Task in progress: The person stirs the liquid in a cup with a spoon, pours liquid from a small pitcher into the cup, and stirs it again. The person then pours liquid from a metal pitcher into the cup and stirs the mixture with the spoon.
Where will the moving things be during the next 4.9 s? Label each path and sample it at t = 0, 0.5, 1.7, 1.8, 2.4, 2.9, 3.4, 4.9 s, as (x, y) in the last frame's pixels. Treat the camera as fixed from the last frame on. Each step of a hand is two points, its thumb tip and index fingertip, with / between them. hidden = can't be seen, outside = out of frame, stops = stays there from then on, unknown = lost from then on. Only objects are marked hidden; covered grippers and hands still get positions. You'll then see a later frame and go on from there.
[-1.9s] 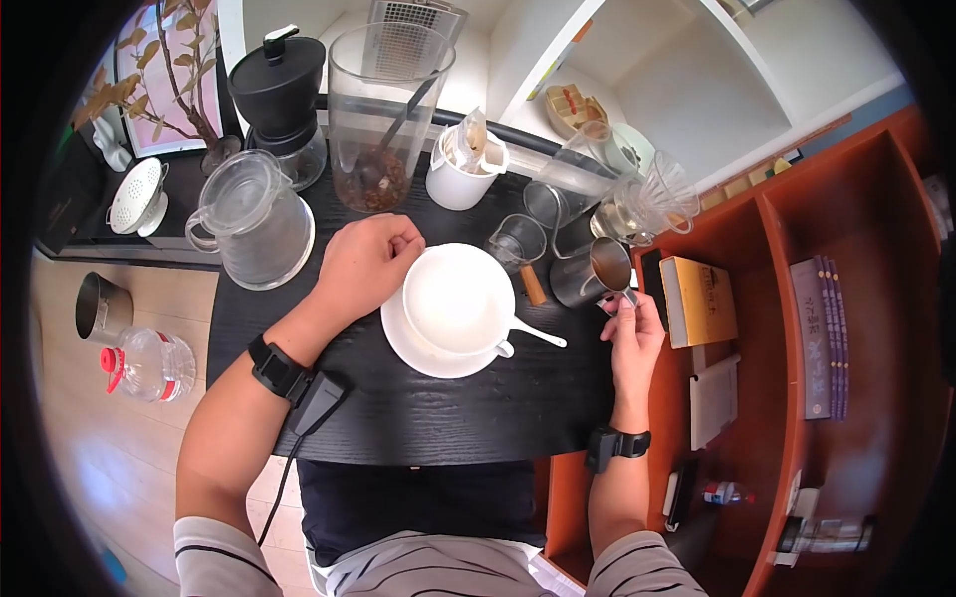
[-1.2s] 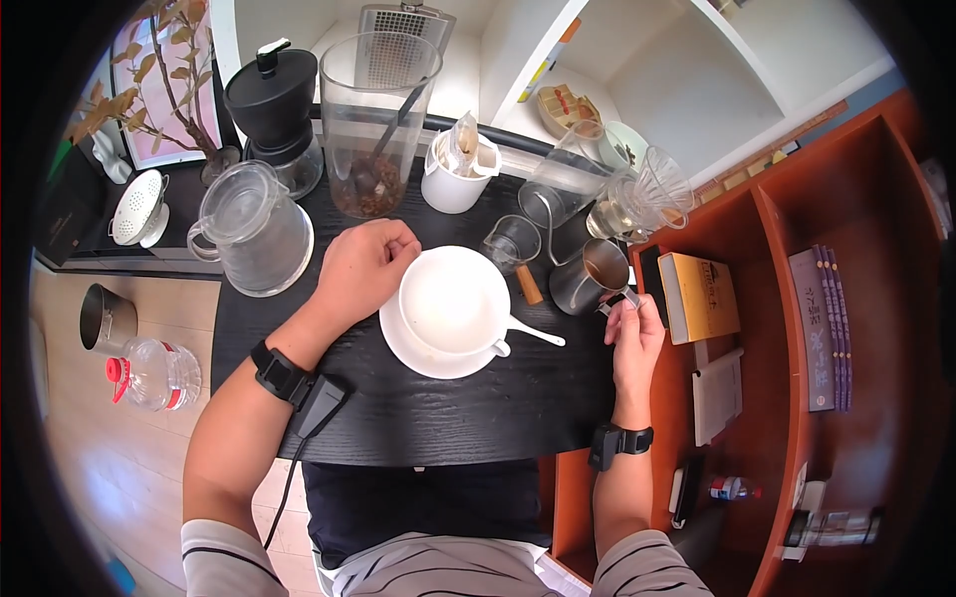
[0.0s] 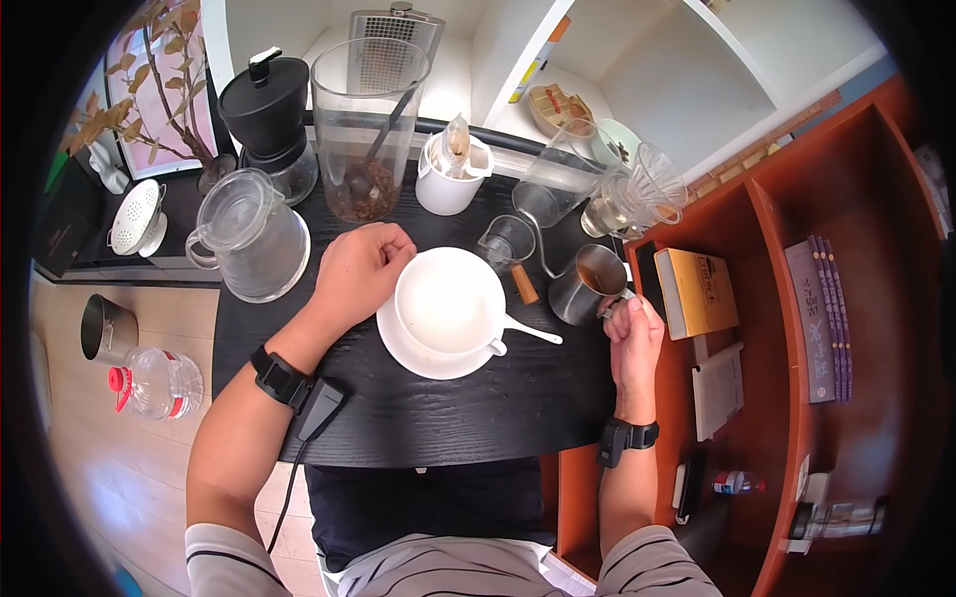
steel gooseneck pitcher: (589, 285) (612, 285) (609, 299) (608, 298) (611, 298) (614, 297) (621, 294) (631, 267)
right hand: (631, 292)/(626, 323) (658, 297)/(646, 328) (653, 308)/(641, 326) (652, 308)/(641, 325) (654, 308)/(642, 316) (659, 312)/(647, 309) (675, 307)/(657, 311) (685, 275)/(675, 272)

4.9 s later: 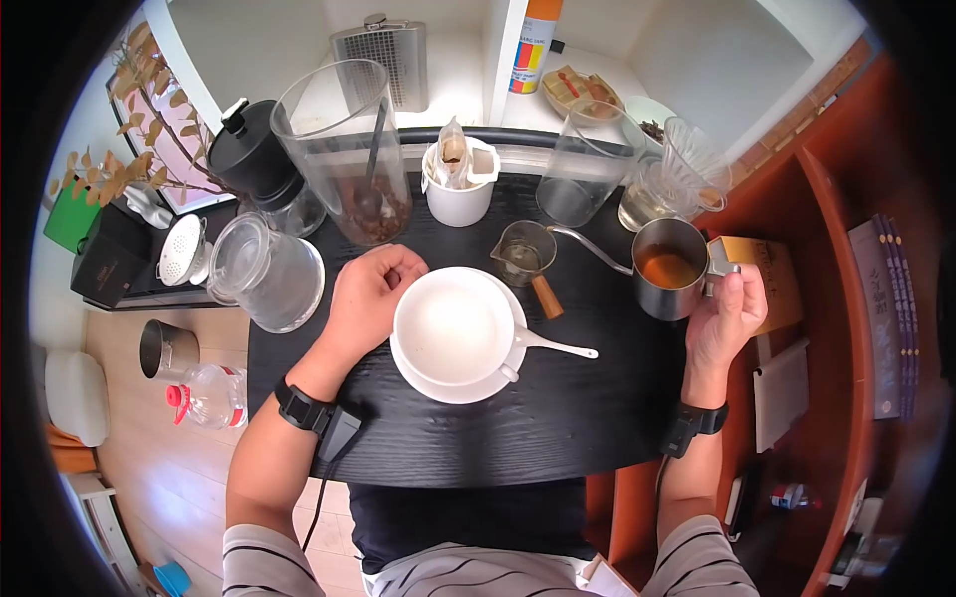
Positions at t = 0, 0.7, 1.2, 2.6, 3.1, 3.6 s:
right hand: (732, 275)/(722, 271) (720, 280)/(715, 275) (707, 286)/(704, 277) (737, 295)/(729, 281) (721, 288)/(718, 281) (711, 286)/(712, 281)

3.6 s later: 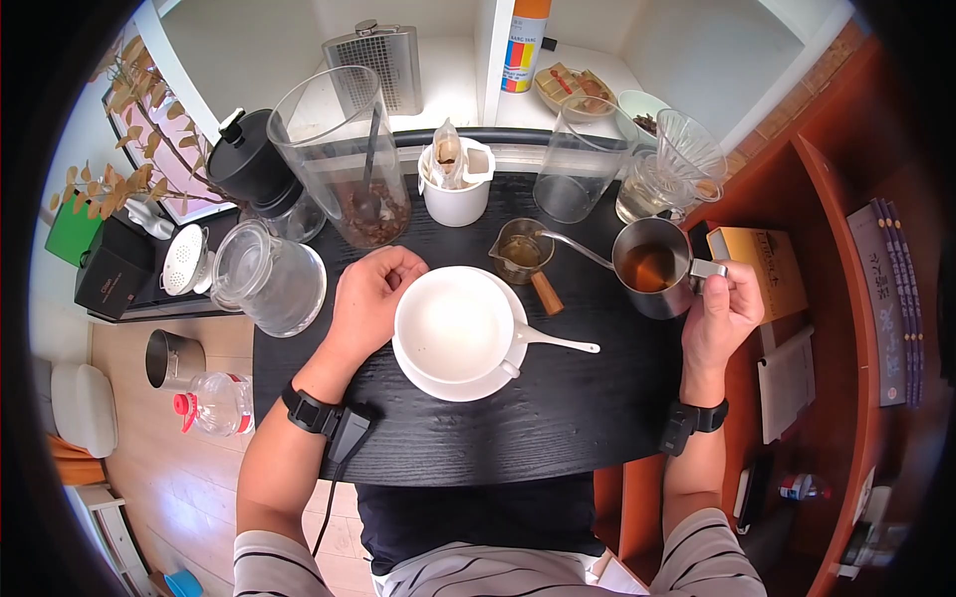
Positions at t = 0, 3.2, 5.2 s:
right hand: (709, 277)/(711, 272) (697, 271)/(695, 269) (697, 267)/(692, 267)

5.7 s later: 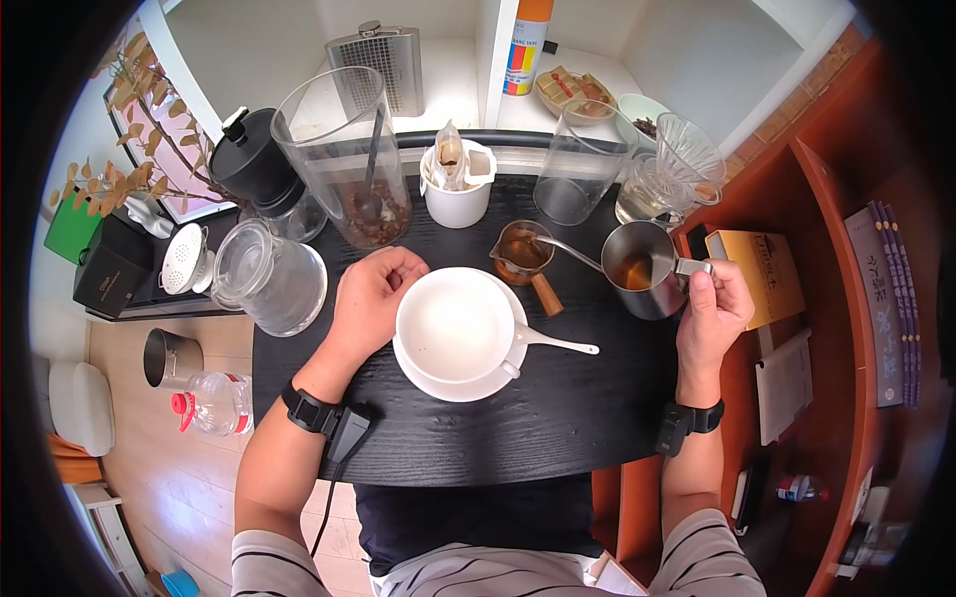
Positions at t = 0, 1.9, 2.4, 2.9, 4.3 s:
steel gooseneck pitcher: (644, 269) (666, 254) (639, 252) (628, 253) (624, 255)
right hand: (694, 271)/(693, 269) (732, 254)/(716, 277) (695, 241)/(692, 268) (680, 248)/(681, 275) (626, 266)/(631, 271)

